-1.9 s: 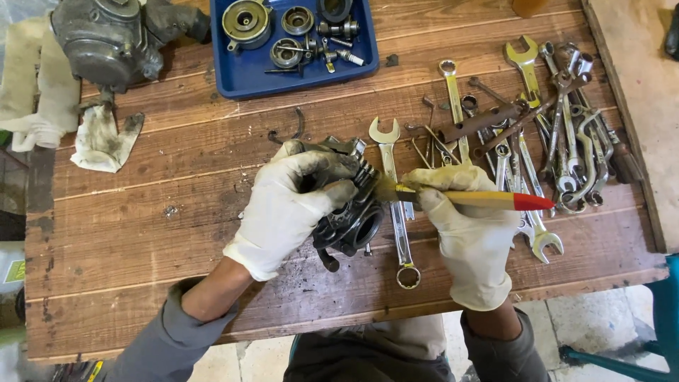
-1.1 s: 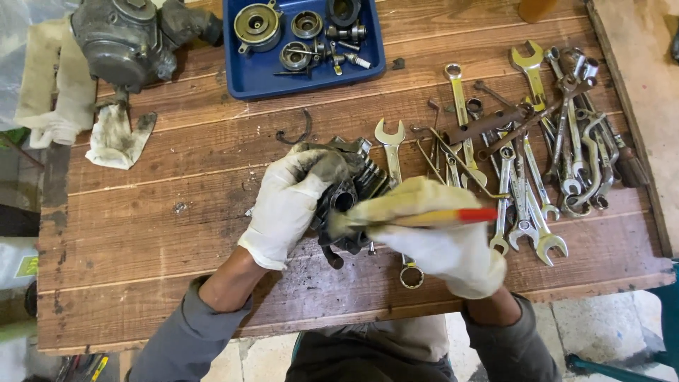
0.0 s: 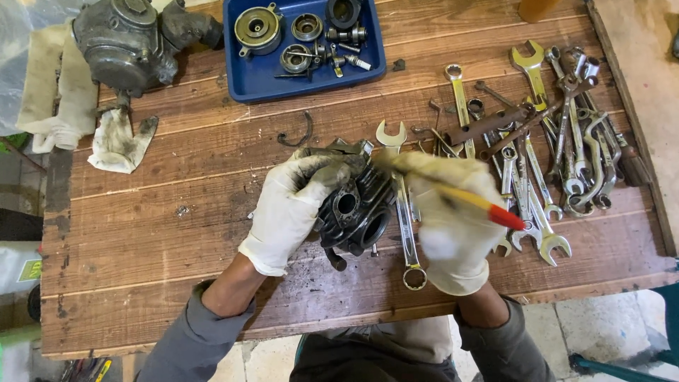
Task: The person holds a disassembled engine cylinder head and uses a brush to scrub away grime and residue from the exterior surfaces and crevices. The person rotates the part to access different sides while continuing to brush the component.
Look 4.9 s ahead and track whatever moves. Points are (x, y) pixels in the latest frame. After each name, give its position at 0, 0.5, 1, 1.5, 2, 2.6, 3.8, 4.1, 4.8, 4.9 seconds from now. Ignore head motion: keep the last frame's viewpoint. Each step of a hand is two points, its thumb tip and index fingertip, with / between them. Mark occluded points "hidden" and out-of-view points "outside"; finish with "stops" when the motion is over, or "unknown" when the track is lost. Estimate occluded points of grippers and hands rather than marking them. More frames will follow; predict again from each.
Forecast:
dark finned engine cylinder head: (353, 202) (340, 201) (334, 198) (347, 197) (342, 204) (346, 184) (338, 161) (337, 160) (338, 137) (335, 130)
red-tipped wooden paintbrush: (448, 191) (430, 217) (418, 214) (364, 325) (454, 275) (430, 172) (361, 259) (349, 254) (420, 255) (425, 255)
left hand: (341, 169)/(350, 171) (294, 157)/(327, 154) (274, 151)/(319, 148) (277, 163)/(308, 150) (330, 199)/(351, 137) (324, 149)/(341, 124) (329, 143)/(301, 108) (329, 140)/(315, 108) (350, 135)/(343, 78) (340, 110)/(339, 66)
right hand: (410, 190)/(422, 173) (377, 212)/(373, 195) (356, 196)/(350, 190) (332, 281)/(349, 315) (451, 267)/(438, 251) (428, 151)/(413, 150) (334, 240)/(330, 214) (358, 262)/(342, 251) (390, 242)/(396, 237) (397, 242)/(403, 237)

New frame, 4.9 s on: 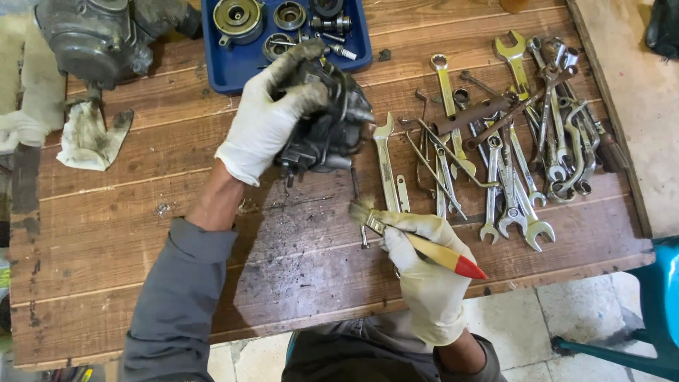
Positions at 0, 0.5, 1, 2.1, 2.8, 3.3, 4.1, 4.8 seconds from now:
red-tipped wooden paintbrush: (418, 242) (397, 200) (340, 165) (388, 153) (371, 158) (362, 169) (374, 164) (341, 171)
left hand: (328, 95)/(326, 50) (326, 89)/(327, 48) (329, 97)/(325, 48) (342, 110)/(333, 58) (319, 103)/(317, 54) (334, 112)/(327, 58) (318, 104)/(313, 51) (325, 105)/(314, 51)
right hand: (389, 230)/(395, 225) (367, 193)/(374, 173) (324, 159)/(325, 144) (354, 156)/(348, 149) (337, 156)/(333, 146) (333, 165)/(326, 156) (347, 155)/(348, 167) (318, 162)/(316, 151)

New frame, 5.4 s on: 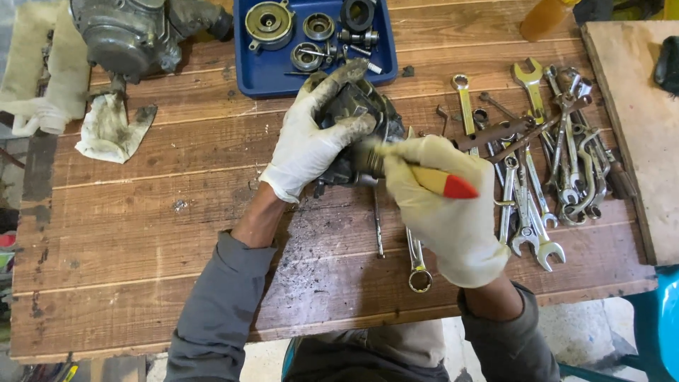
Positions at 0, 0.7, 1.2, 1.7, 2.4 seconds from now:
dark finned engine cylinder head: (355, 127) (347, 128) (347, 127) (352, 130) (357, 142)
red-tipped wooden paintbrush: (416, 173) (423, 184) (415, 196) (392, 228) (487, 253)
left hand: (368, 123)/(362, 66) (356, 111)/(352, 65) (353, 109)/(350, 65) (359, 121)/(355, 67) (380, 157)/(370, 87)
right hand: (381, 174)/(372, 168) (402, 175)/(394, 176) (393, 194)/(391, 185) (360, 219)/(350, 205) (473, 236)/(488, 203)

